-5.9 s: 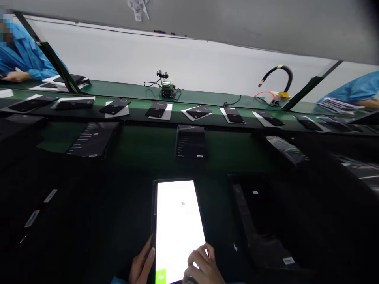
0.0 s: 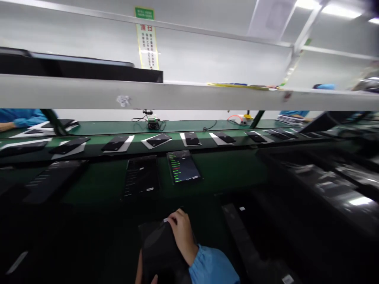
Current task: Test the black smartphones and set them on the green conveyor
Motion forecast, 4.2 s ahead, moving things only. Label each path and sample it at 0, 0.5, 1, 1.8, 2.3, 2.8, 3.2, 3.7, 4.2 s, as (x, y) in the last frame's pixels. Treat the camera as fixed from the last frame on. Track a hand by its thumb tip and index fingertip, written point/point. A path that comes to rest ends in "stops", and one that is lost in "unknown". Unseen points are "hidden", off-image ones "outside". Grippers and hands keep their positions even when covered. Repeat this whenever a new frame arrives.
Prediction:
black touchscreen device with protective film: (162, 254) (158, 246) (171, 240) (170, 237) (170, 237) (170, 237) (170, 228) (170, 231) (168, 234)
right hand: (170, 218)/(167, 221) (167, 218)/(166, 219) (241, 204)/(241, 205) (242, 206)/(241, 208) (242, 206)/(241, 208) stops

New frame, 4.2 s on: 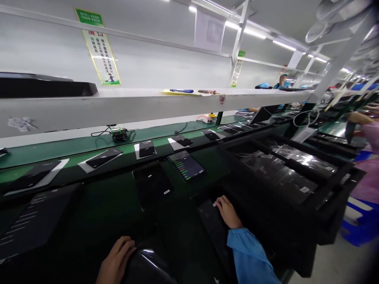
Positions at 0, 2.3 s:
black touchscreen device with protective film: (145, 263) (153, 254)
left hand: (133, 253)/(135, 246) (140, 242)/(140, 247)
right hand: (215, 200)/(216, 205) (165, 234)/(165, 214)

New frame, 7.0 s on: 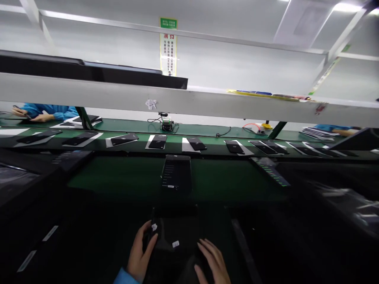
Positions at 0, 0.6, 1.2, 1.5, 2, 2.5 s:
left hand: (155, 233)/(151, 223) (170, 235)/(170, 231) (175, 244)/(181, 223) (170, 239)/(180, 225) (173, 247)/(188, 231) (170, 238)/(174, 220)
right hand: (195, 257)/(193, 241) (180, 245)/(176, 245) (192, 235)/(190, 231) (192, 234)/(190, 229) (191, 234)/(190, 227) (192, 233)/(191, 225)

